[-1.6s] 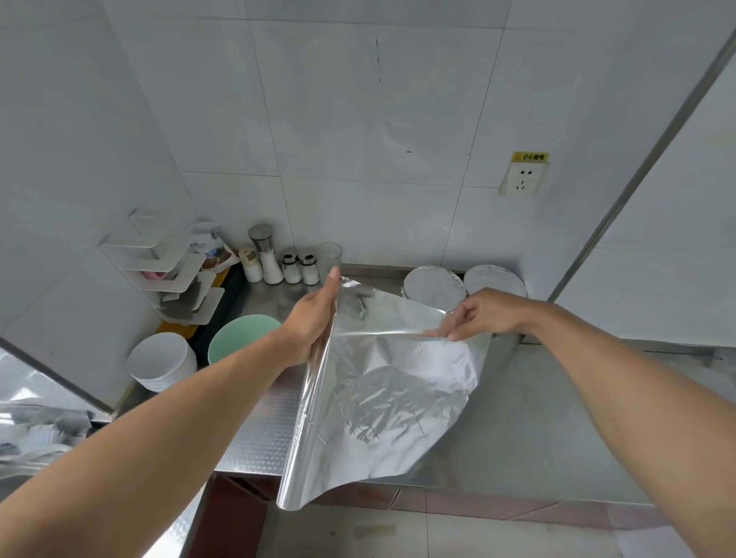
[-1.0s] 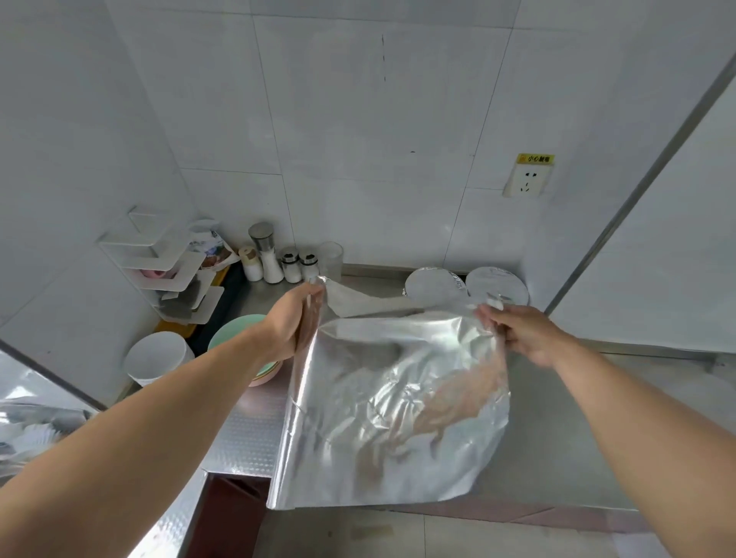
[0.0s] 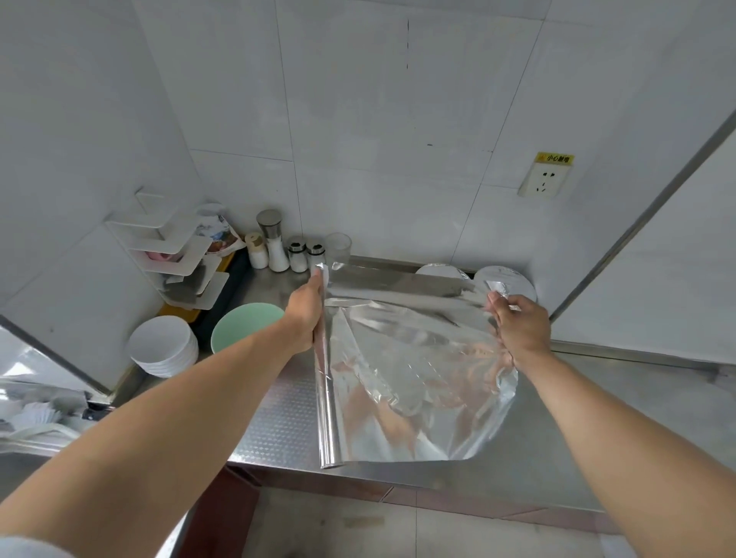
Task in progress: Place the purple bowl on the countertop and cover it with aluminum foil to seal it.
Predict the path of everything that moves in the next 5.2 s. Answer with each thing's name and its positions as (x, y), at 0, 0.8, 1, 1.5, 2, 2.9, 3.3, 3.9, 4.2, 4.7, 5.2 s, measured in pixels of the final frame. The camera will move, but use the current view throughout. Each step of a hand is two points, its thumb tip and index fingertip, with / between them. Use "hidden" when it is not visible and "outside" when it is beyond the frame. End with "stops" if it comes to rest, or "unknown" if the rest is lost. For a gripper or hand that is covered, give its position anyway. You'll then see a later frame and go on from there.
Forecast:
aluminum foil roll: (324, 368) (323, 345) (319, 336) (306, 332) (299, 346) (289, 393) (289, 390) (294, 399) stops
aluminum foil sheet: (416, 368) (428, 343) (433, 330) (453, 347) (469, 357) (438, 377) (431, 365) (421, 359) (414, 355) (403, 384) (411, 390)
left hand: (319, 268)/(332, 297) (276, 269)/(302, 286) (261, 272)/(290, 284) (251, 275)/(278, 285) (250, 276)/(271, 289) (321, 341)/(315, 336) (325, 347)/(319, 339) (356, 300)/(360, 325) (357, 302)/(351, 310) (352, 315)/(344, 322) (355, 340)/(338, 346)
right hand: (494, 291)/(489, 309) (505, 292)/(508, 306) (508, 288)/(513, 301) (528, 289)/(528, 306) (555, 294)/(553, 308) (508, 290)/(506, 311) (503, 296)/(502, 318) (494, 290)/(493, 309) (499, 292)/(496, 314) (481, 365)/(481, 345) (483, 344)/(494, 361)

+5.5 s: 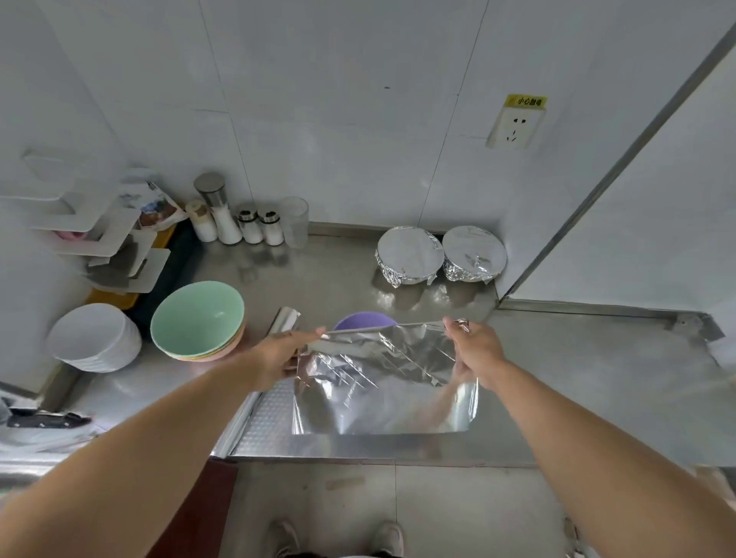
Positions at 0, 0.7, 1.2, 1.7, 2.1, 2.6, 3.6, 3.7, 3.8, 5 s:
aluminum foil sheet: (383, 380) (368, 353) (371, 353) (394, 362) (405, 366) (381, 366) (392, 347) (381, 368) (378, 354) (375, 321)
left hand: (325, 337)/(321, 347) (320, 332)/(314, 337) (318, 345)/(313, 348) (374, 310)/(358, 303) (378, 308)/(373, 315) (348, 301)/(337, 308) (357, 298)/(371, 292) (375, 321)/(388, 310) (371, 324)/(382, 310) (278, 353)/(286, 320)
right hand: (445, 318)/(448, 339) (423, 348)/(434, 339) (432, 338)/(440, 347) (419, 312)/(449, 316) (425, 299)/(459, 304) (430, 304)/(443, 292) (377, 261)/(382, 275) (356, 253)/(362, 271) (354, 249)/(345, 268) (434, 309)/(435, 321)

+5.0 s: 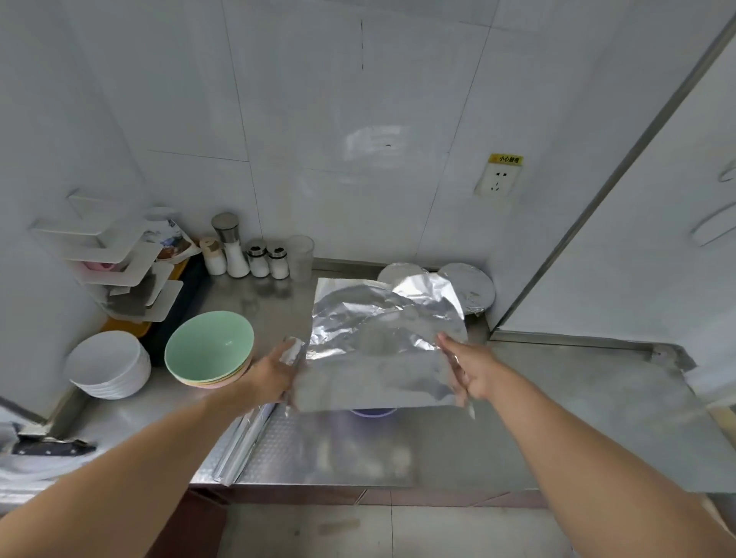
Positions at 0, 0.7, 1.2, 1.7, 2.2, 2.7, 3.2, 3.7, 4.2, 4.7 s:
aluminum foil sheet: (379, 347) (385, 384) (384, 373) (387, 373) (388, 371) (383, 382) (392, 356) (370, 348) (371, 379) (400, 379)
left hand: (288, 378)/(295, 347) (304, 415)/(316, 408) (305, 411)/(309, 406) (318, 405)/(313, 411) (319, 406)/(317, 408) (320, 442)/(316, 452) (336, 307)/(324, 293) (349, 316)/(323, 331) (332, 331)/(319, 331) (406, 297)/(384, 289)
right hand: (434, 337)/(435, 348) (472, 434)/(442, 403) (457, 425)/(443, 416) (440, 411)/(442, 416) (443, 427)/(447, 422) (453, 403)/(454, 402) (439, 318)/(440, 313) (443, 269)/(440, 277) (430, 279)/(431, 280) (417, 259)/(423, 260)

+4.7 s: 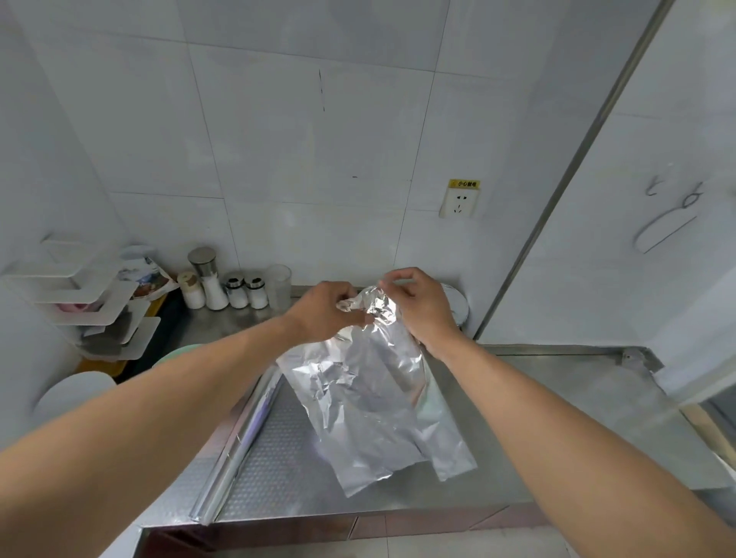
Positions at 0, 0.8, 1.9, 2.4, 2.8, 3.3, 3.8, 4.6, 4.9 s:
aluminum foil sheet: (370, 397) (386, 391) (348, 387) (355, 378) (348, 395) (337, 380) (330, 400) (338, 383) (354, 373)
left hand: (372, 317)/(351, 311) (367, 307)/(363, 314) (310, 288)/(303, 309) (307, 290)/(294, 314) (363, 317)/(351, 326) (293, 325)/(294, 330) (268, 331)/(297, 316) (271, 328)/(288, 327) (305, 307)/(297, 325)
right hand: (379, 280)/(386, 281) (382, 322)/(390, 328) (447, 359)/(440, 357) (446, 355)/(446, 346) (352, 350)/(375, 352) (381, 313)/(388, 324) (405, 333)/(388, 326) (419, 328)/(395, 328) (384, 320)/(393, 304)

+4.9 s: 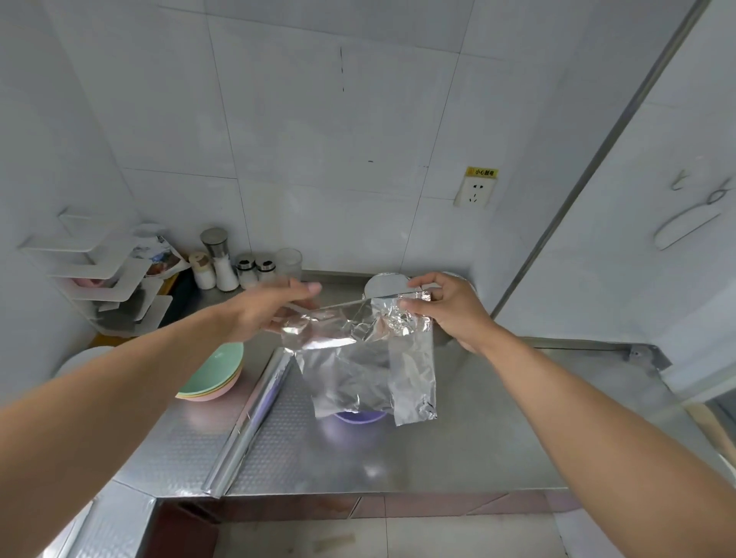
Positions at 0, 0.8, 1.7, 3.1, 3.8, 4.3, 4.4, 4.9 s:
aluminum foil sheet: (368, 357) (375, 367) (384, 364) (347, 342) (351, 391) (352, 384) stops
left hand: (322, 290)/(313, 308) (340, 330)/(330, 332) (331, 329)/(325, 337) (306, 330)/(293, 328) (314, 401)/(307, 375) (325, 381)/(318, 354) (341, 394)/(340, 364) (350, 386)/(340, 358)
right hand: (400, 306)/(409, 291) (398, 295)/(406, 308) (414, 292)/(413, 293) (402, 360)/(406, 340) (393, 424)/(404, 404) (391, 389)/(395, 369) (373, 383)/(371, 362) (358, 380)/(359, 356)

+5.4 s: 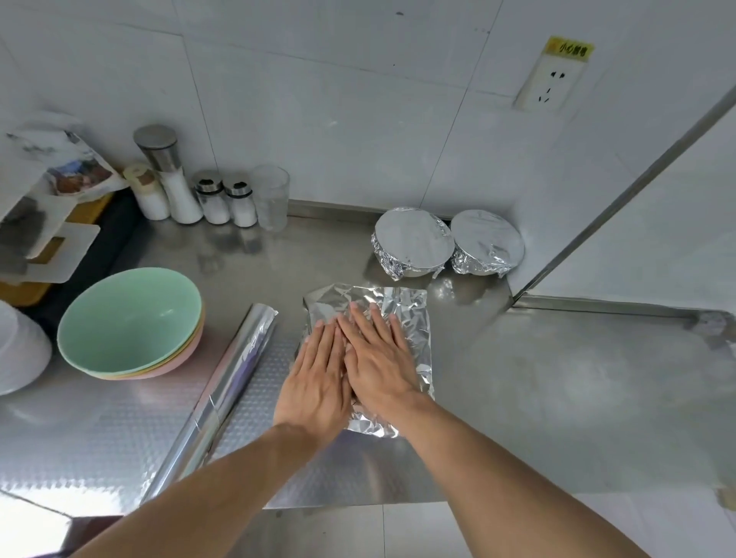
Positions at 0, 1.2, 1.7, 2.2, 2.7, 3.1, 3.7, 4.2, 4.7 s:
aluminum foil sheet: (366, 357) (371, 361) (374, 364) (378, 369) (374, 366) (372, 365) (371, 363) (375, 362) (376, 358)
left hand: (345, 370)/(339, 330) (366, 364)/(342, 317) (327, 334)/(301, 335) (328, 341)/(292, 319) (359, 346)/(353, 309) (359, 349)/(347, 309) (353, 349)/(341, 311) stops
right hand: (352, 343)/(341, 309) (391, 337)/(400, 304) (424, 356)/(431, 387) (433, 361)/(431, 373) (371, 328)/(369, 298) (386, 337)/(395, 306) (361, 334)/(353, 300) (400, 349)/(410, 317) (395, 357)/(417, 330)

